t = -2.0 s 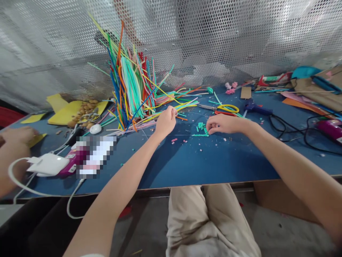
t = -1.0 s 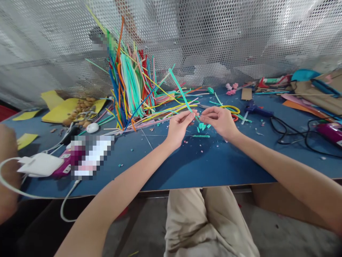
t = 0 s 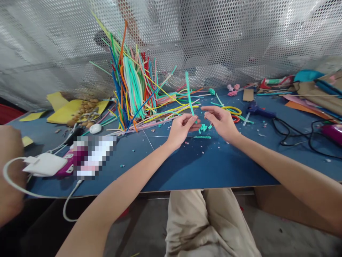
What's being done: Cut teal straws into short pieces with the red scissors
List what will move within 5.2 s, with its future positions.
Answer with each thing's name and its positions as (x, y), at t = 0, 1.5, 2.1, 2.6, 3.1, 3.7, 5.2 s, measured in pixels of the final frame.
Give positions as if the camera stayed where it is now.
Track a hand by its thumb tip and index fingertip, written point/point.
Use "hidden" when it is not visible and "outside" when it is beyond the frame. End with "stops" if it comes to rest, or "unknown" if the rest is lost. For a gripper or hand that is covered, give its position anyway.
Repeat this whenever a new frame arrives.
red and yellow scissors: (229, 111) (229, 111) (229, 111) (229, 111) (222, 111) hidden (208, 126)
teal pipe-cleaner straw: (189, 94) (216, 99) (223, 102) (209, 99) (185, 89) (184, 78) (192, 113)
left hand: (199, 117)/(198, 119) (204, 125)/(195, 114) (205, 128)/(199, 126) (205, 126)/(202, 129) (190, 113)/(190, 116) (186, 109)/(187, 111) (194, 120)/(192, 123)
right hand: (205, 115)/(201, 111) (201, 123)/(203, 119) (201, 124)/(205, 122) (205, 125)/(202, 118) (225, 117)/(226, 108) unknown

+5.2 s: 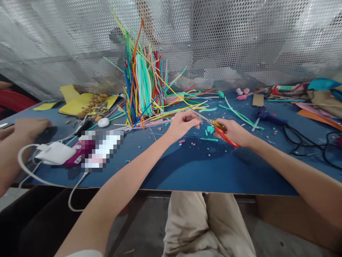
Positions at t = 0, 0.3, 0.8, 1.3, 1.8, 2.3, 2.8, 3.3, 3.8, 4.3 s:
red and yellow scissors: (216, 128) (229, 109) (229, 112) (237, 114) stops
teal pipe-cleaner straw: (207, 110) (207, 110) (207, 110) (207, 110) (207, 110) (207, 110) (204, 117) (203, 116) (208, 118) (229, 96)
left hand: (203, 120)/(201, 124) (202, 115)/(201, 119) (207, 122)/(205, 125) (213, 131)/(206, 131) (211, 133)/(211, 123) (210, 133)/(210, 127) (202, 127)/(202, 117) (195, 125)/(190, 125) (191, 123)/(190, 125) (210, 119)/(207, 122)
right hand: (213, 136)/(220, 133) (223, 118)/(231, 117) (223, 116)/(221, 116) (209, 124)/(207, 126) (208, 127)/(207, 130) (207, 130)/(207, 133) (214, 124)/(213, 126) (217, 127)/(218, 127) (221, 122)/(216, 120) (213, 119)/(213, 119)

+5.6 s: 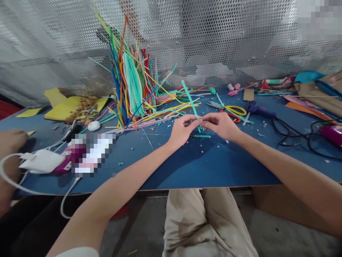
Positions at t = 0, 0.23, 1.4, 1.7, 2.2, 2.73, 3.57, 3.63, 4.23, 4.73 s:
red and yellow scissors: (227, 110) (227, 110) (227, 110) (227, 110) (227, 110) (227, 110) (225, 109) (225, 109) (224, 109) (221, 101)
teal pipe-cleaner straw: (190, 100) (197, 98) (213, 100) (215, 102) (216, 100) (213, 101) (186, 86) (187, 86) (192, 89) (186, 85)
left hand: (202, 120)/(201, 120) (202, 121)/(202, 122) (206, 126)/(200, 121) (204, 127)/(200, 122) (202, 123)/(202, 124) (204, 126)/(205, 125) (193, 112)/(194, 112) (192, 112)/(194, 112) (193, 112)/(193, 114) (188, 110)/(189, 111)
right hand: (201, 125)/(200, 125) (201, 126)/(200, 127) (202, 120)/(204, 123) (202, 119)/(204, 122) (204, 120)/(205, 122) (203, 121)/(204, 123) (225, 113)/(229, 106) (226, 113)/(229, 107) (228, 115)/(231, 106) (217, 110)/(225, 107)

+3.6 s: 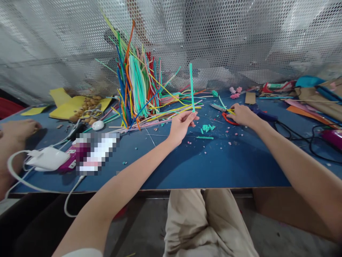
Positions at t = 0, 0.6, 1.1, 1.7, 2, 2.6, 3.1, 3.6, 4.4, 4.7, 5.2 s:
red and yellow scissors: (227, 111) (227, 111) (224, 104) (224, 112) (216, 122) (212, 125) (211, 126) (210, 126) (220, 112) (226, 110) (226, 112)
teal pipe-cleaner straw: (192, 88) (196, 91) (191, 87) (193, 88) (199, 87) (214, 95) (210, 98) (209, 98) (197, 116) stops
long teal pipe-cleaner straw: hidden hidden (206, 88) (216, 116) (210, 113) stops
left hand: (196, 113)/(197, 113) (197, 114)/(197, 116) (192, 111)/(192, 112) (190, 110)/(192, 112) (191, 111)/(192, 115) (196, 118)/(196, 122) (194, 119)/(196, 122) (195, 118)/(194, 121) (200, 121)/(197, 125) (200, 126)/(198, 128) (199, 126)/(202, 125)
right hand: (228, 115)/(231, 109) (230, 117)/(233, 109) (220, 112)/(228, 109) (216, 118)/(226, 118) (208, 129)/(218, 128) (204, 135)/(213, 133) (202, 135)/(212, 135) (201, 136)/(210, 135) (211, 119)/(219, 121) (224, 114)/(229, 114) (208, 122)/(208, 124)

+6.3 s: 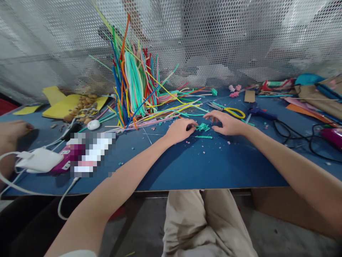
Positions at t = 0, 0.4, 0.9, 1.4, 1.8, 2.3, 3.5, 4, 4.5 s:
teal pipe-cleaner straw: (194, 115) (194, 115) (194, 115) (194, 115) (194, 115) (194, 115) (203, 116) (208, 113) (204, 117)
long teal pipe-cleaner straw: (205, 111) (205, 111) (205, 111) (205, 111) (205, 111) (205, 111) (211, 111) (220, 114) (215, 113)
left hand: (195, 128)/(198, 127) (194, 128)/(196, 125) (194, 129)/(195, 129) (193, 128)/(192, 129) (182, 122)/(182, 123) (188, 130)/(189, 128) (185, 126)/(184, 128) (179, 120)/(180, 119) (182, 120)/(182, 121)
right hand: (213, 129)/(204, 120) (206, 132)/(195, 129) (205, 129)/(196, 123) (208, 132)/(199, 125) (213, 121)/(208, 121) (205, 112)/(203, 113) (218, 121)/(218, 121) (222, 119)/(223, 119) (218, 123)/(219, 123)

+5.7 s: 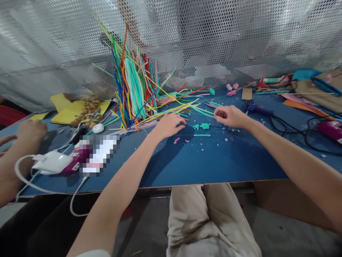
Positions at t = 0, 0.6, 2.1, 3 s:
left hand: (184, 126)/(184, 125) (192, 131)/(192, 133) (189, 130)/(189, 132) (186, 127)/(188, 127)

